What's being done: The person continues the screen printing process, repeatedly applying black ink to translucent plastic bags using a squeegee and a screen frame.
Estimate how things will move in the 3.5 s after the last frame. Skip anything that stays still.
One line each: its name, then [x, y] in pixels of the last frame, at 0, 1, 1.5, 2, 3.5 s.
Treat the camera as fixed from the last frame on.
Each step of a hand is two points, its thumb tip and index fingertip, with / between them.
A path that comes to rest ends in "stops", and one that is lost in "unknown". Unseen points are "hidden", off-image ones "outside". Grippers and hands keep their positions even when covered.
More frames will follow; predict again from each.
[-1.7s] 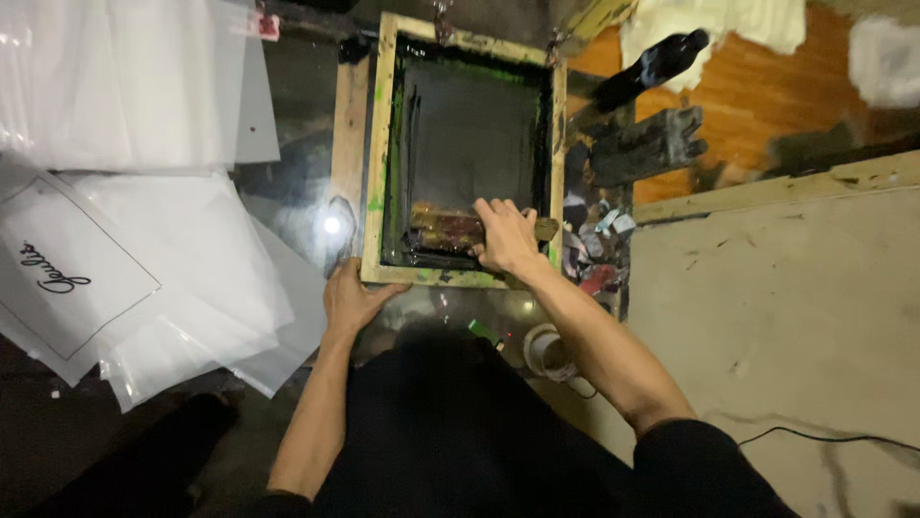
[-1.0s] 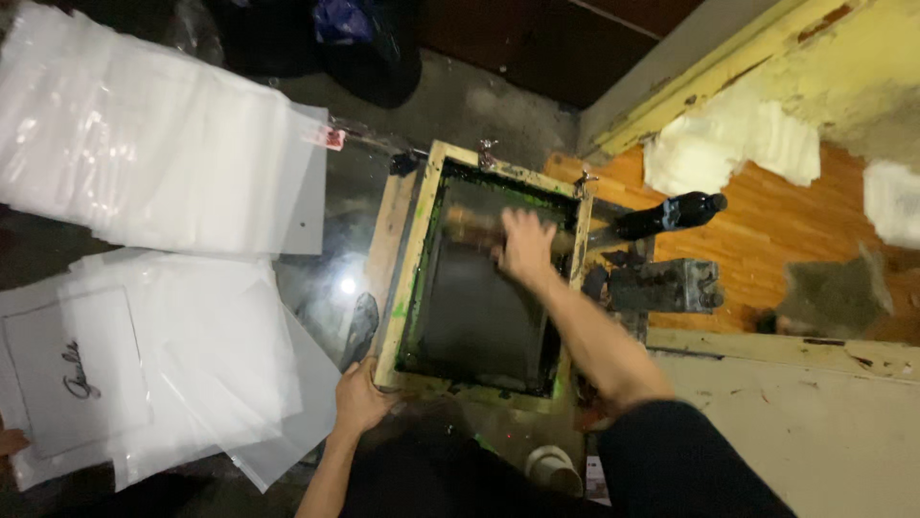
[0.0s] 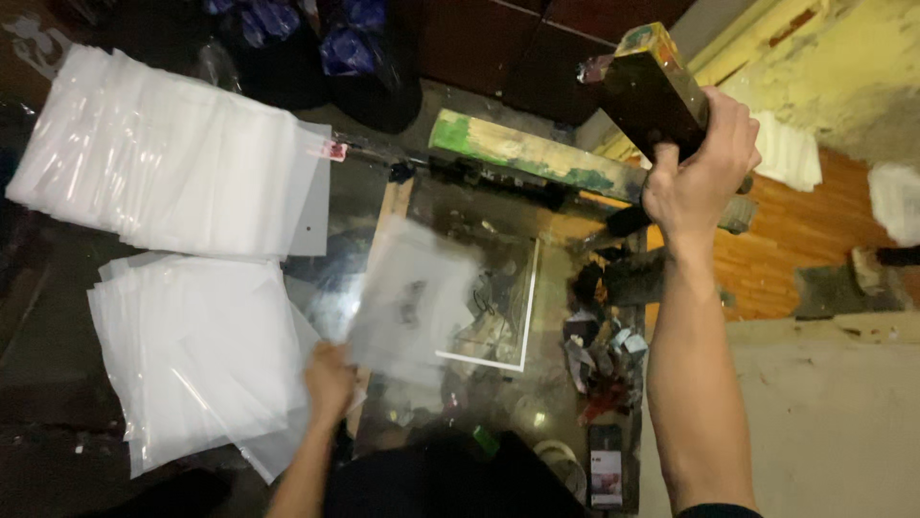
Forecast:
wooden screen printing frame: [568, 180] [579, 158] hidden hidden [478, 259]
wooden squeegee: [673, 108] [676, 118] hidden hidden [486, 324]
translucent plastic bag: [410, 302] [99, 331] hidden hidden hidden
translucent plastic bag: hidden [410, 322] [484, 290] [487, 291] hidden
left hand: [351, 366]/[348, 350] [440, 369]/[433, 332] [496, 335]/[500, 306] [498, 330]/[495, 297] [403, 381]/[376, 371]
right hand: [667, 149]/[699, 95] [661, 116]/[704, 99] unknown

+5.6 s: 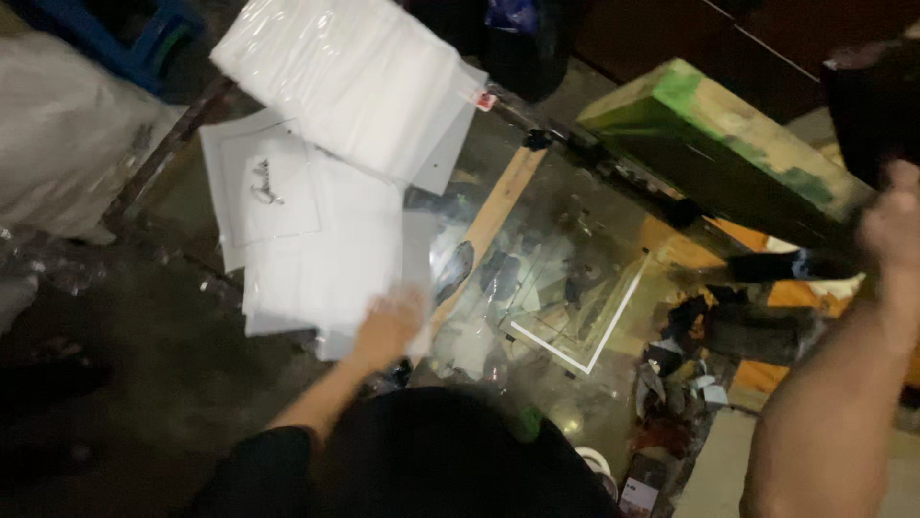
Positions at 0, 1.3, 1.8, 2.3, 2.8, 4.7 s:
wooden screen printing frame: [726, 165] [716, 217] [586, 276] [583, 278] [585, 271] [724, 171]
wooden squeegee: [880, 115] [858, 236] [622, 263] [600, 274] [562, 343] [887, 115]
translucent plastic bag: [377, 281] [621, 285] hidden hidden hidden [324, 184]
left hand: [416, 331]/[423, 309] [602, 330]/[603, 297] [478, 351]/[458, 332] [465, 353]/[450, 337] [471, 349]/[449, 334] [294, 235]/[260, 232]
right hand: [881, 205]/[888, 162] [810, 263]/[860, 229] [617, 277]/[623, 253] [599, 288]/[597, 279] [555, 349]/[563, 329] [893, 173]/[898, 201]

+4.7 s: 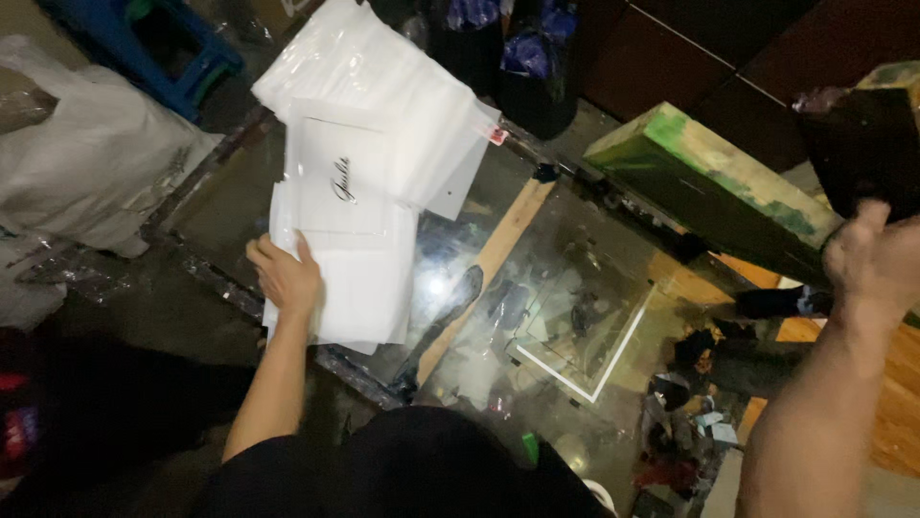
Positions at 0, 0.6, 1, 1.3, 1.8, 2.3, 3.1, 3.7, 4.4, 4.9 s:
wooden screen printing frame: [719, 194] [753, 203] [754, 202] [745, 210] [595, 292] [582, 298] [667, 240] [737, 208] stops
wooden squeegee: [870, 144] [878, 178] [881, 186] [862, 196] [607, 331] [594, 299] [795, 259] [901, 159] [911, 167] [919, 184]
translucent plastic bag: [342, 180] [379, 185] [379, 185] [379, 185] [379, 185] hidden hidden hidden hidden hidden
translucent plastic bag: hidden [541, 315] [582, 304] [585, 304] hidden hidden [592, 315] [498, 229] [396, 107] [396, 107]
translucent plastic bag: hidden hidden hidden hidden hidden hidden hidden hidden [373, 289] [566, 307]
left hand: [311, 241]/[280, 236] [554, 367]/[564, 341] [591, 358]/[604, 331] [600, 352]/[609, 316] [488, 350]/[467, 337] [469, 363]/[451, 348] [550, 260]/[549, 253] [438, 254]/[432, 259] [410, 327]/[420, 303] [599, 365]/[611, 329]
right hand: [879, 197]/[887, 225] [849, 196]/outside [847, 199]/[916, 164] [832, 202]/[906, 176] [598, 361]/[618, 324] [587, 313]/[599, 288] [795, 303]/[827, 274] [893, 199]/outside [907, 197]/outside [863, 205]/outside

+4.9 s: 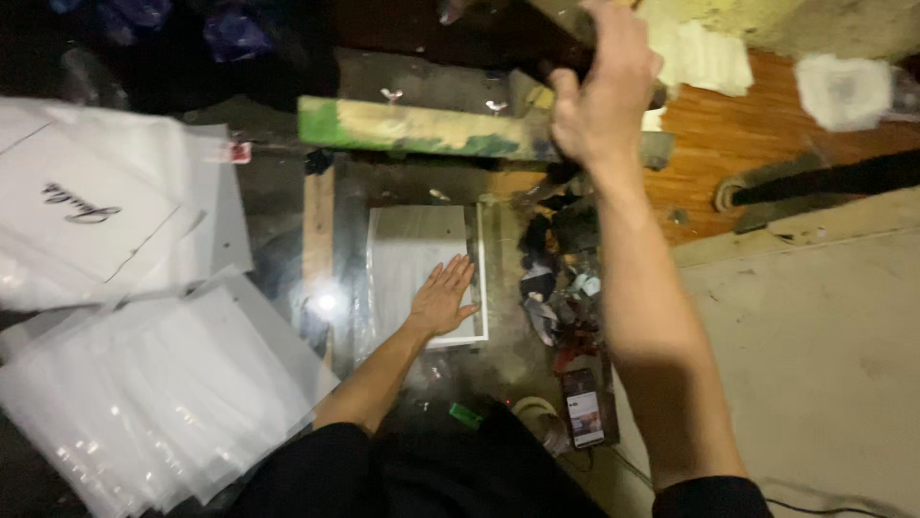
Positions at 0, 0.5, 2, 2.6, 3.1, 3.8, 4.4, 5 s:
wooden screen printing frame: [474, 135] [469, 137] [473, 133] [473, 130] [434, 244] [429, 250] [425, 247] [435, 235]
wooden squeegee: [582, 40] [557, 46] [563, 56] [564, 59] [457, 284] [447, 313] [435, 226] [491, 281]
left hand: [478, 304]/[471, 266] [485, 300]/[480, 260] [428, 266]/[395, 237] [425, 262]/[396, 235] [383, 369]/[357, 347] [330, 358]/[340, 364] [331, 356]/[344, 372] [323, 322]/[356, 351]
right hand: [558, 78]/[582, 7] [552, 79]/[574, 11] [541, 65]/[570, 37] [545, 66]/[575, 41] [473, 287]/[463, 265] [447, 330]/[445, 293] [437, 250]/[432, 213] [507, 297]/[503, 264]

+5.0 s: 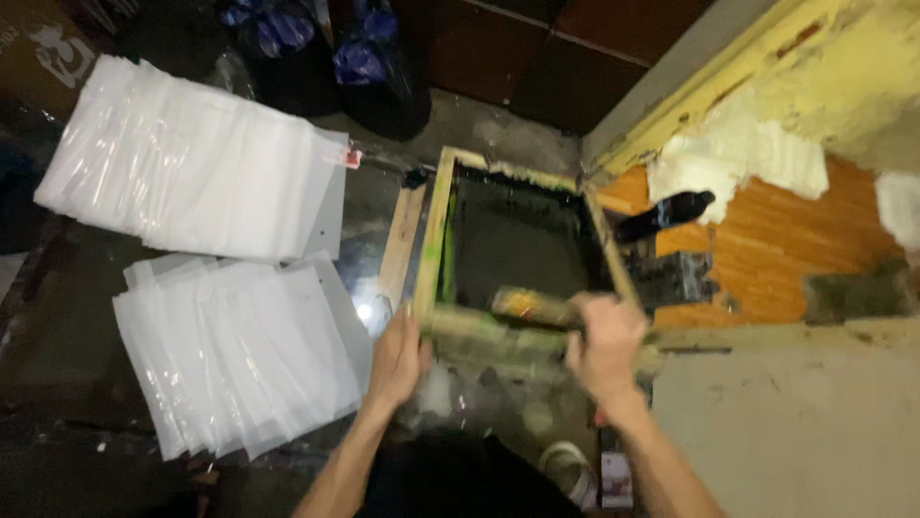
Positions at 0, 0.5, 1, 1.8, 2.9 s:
wooden screen printing frame: [520, 259] [583, 186] [605, 158] [590, 157] [502, 277]
wooden squeegee: [561, 312] [678, 125] [681, 90] [678, 109] [520, 306]
translucent plastic bag: hidden [503, 302] [238, 288] [261, 263] hidden
left hand: [407, 314]/[426, 349] [436, 316]/[431, 322] [212, 326]/[178, 329] [528, 337]/[529, 304] [432, 379]/[416, 359]
right hand: [573, 331]/[575, 299] [668, 173]/[695, 124] [684, 126]/[721, 85] [665, 127]/[709, 78] [537, 311]/[523, 288]

